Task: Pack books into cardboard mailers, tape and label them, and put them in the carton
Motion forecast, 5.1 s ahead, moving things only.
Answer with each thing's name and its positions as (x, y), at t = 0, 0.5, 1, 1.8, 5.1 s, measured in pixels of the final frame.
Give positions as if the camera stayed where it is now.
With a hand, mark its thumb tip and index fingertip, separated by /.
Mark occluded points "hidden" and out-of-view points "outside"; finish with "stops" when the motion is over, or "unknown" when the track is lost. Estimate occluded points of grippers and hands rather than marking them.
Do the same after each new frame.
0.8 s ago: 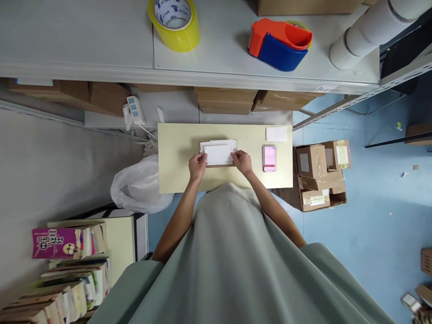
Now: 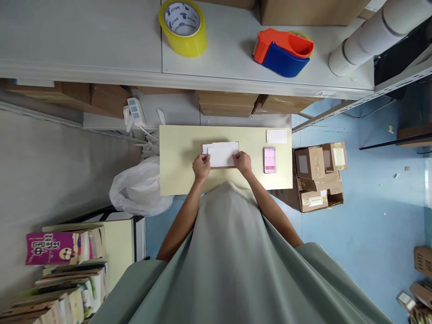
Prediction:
taped cardboard mailer: (221, 155) (221, 155) (221, 155) (221, 155) (272, 207)
left hand: (208, 155)/(209, 156) (208, 155)/(209, 155) (208, 155)/(209, 157) (209, 159)/(206, 156) (262, 222)/(261, 220)
right hand: (234, 156)/(234, 159) (231, 156)/(232, 156) (223, 163)/(224, 162) (212, 159)/(216, 155) (300, 221)/(292, 208)

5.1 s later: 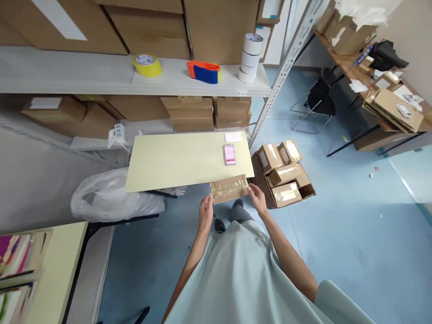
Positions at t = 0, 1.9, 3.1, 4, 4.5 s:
taped cardboard mailer: (229, 188) (287, 147) (284, 150) stops
small brown box with white label: (269, 157) (269, 157) (269, 157) (253, 164) (255, 163)
left hand: (214, 194)/(217, 198) (286, 138)/(286, 135) (256, 167)/(254, 163) (253, 157)/(251, 153) (256, 150)/(254, 149)
right hand: (248, 187)/(247, 184) (295, 152)/(289, 154) (277, 164)/(274, 165) unknown

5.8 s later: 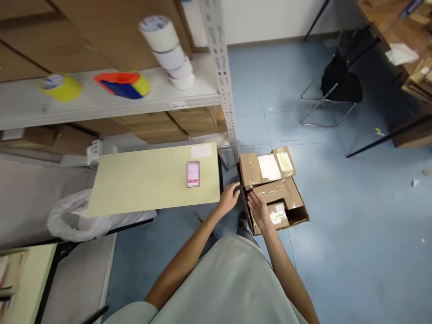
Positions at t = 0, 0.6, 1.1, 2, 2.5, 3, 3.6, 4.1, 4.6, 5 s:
left hand: (238, 190)/(240, 183) (99, 272)/(117, 262) outside outside outside outside outside outside outside outside/(13, 187)
right hand: (255, 195)/(253, 193) (130, 237)/(141, 230) outside/(13, 299) outside outside outside outside outside outside/(25, 195) outside/(23, 180)

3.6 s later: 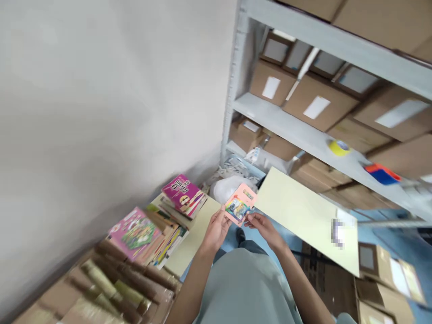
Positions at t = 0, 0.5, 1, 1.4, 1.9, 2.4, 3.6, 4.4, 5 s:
small pink picture book: (240, 203) (303, 199) (331, 190) (331, 184) (336, 188) (338, 191) (327, 195) (342, 200) (333, 195)
left hand: (228, 206)/(235, 205) (294, 196)/(291, 192) (335, 194)/(329, 193) (339, 192)/(329, 188) (344, 199)/(337, 191) (343, 191)/(334, 195) (332, 195)/(318, 189) (341, 195)/(343, 197) (340, 193)/(333, 192)
right hand: (249, 216)/(244, 220) (319, 208)/(309, 209) (348, 196)/(336, 197) (348, 192)/(336, 188) (351, 192)/(337, 190) (364, 195)/(344, 193) (351, 199)/(336, 201) (369, 203)/(363, 202) (362, 200)/(353, 198)

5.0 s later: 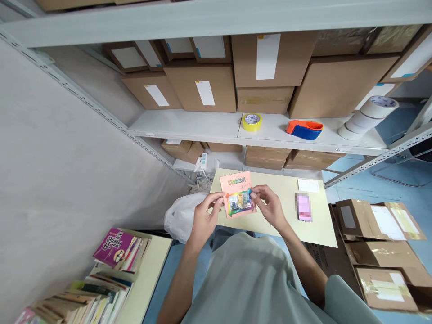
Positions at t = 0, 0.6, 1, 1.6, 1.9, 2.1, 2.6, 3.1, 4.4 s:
small pink picture book: (238, 194) (238, 198) (237, 198) (249, 193) (241, 208) (238, 212) (229, 181) stops
left hand: (222, 199)/(223, 197) (227, 197)/(225, 206) (218, 192)/(227, 193) (250, 198)/(251, 194) (236, 199)/(235, 199) (230, 208)/(230, 204) (210, 189)/(213, 180) (190, 218)/(192, 210) (160, 208)/(158, 214)
right hand: (253, 194)/(251, 191) (250, 193)/(251, 201) (252, 190)/(248, 196) (246, 194)/(245, 195) (247, 205)/(249, 206) (242, 206)/(245, 208) (228, 186)/(233, 185) (210, 207)/(214, 208) (159, 199)/(169, 200)

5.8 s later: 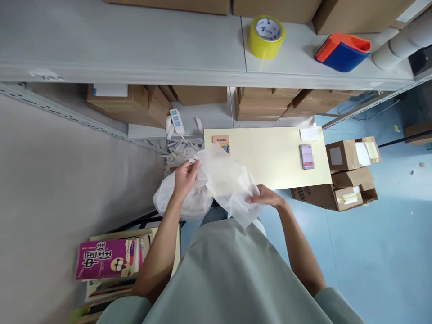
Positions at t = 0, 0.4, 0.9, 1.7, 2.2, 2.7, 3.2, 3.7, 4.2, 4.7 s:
translucent white wrapping sheet: (226, 182) (253, 167) (261, 162) (257, 160) stops
left hand: (202, 161)/(199, 169) (225, 161)/(222, 166) (239, 166)/(238, 168) (256, 162)/(254, 152) (259, 162)/(252, 152) (255, 162)/(248, 152) stops
right hand: (246, 201)/(247, 199) (280, 163)/(280, 168) (282, 153)/(286, 159) (257, 161)/(254, 152) (274, 164)/(278, 155) (261, 160)/(263, 150) (265, 160)/(269, 150) stops

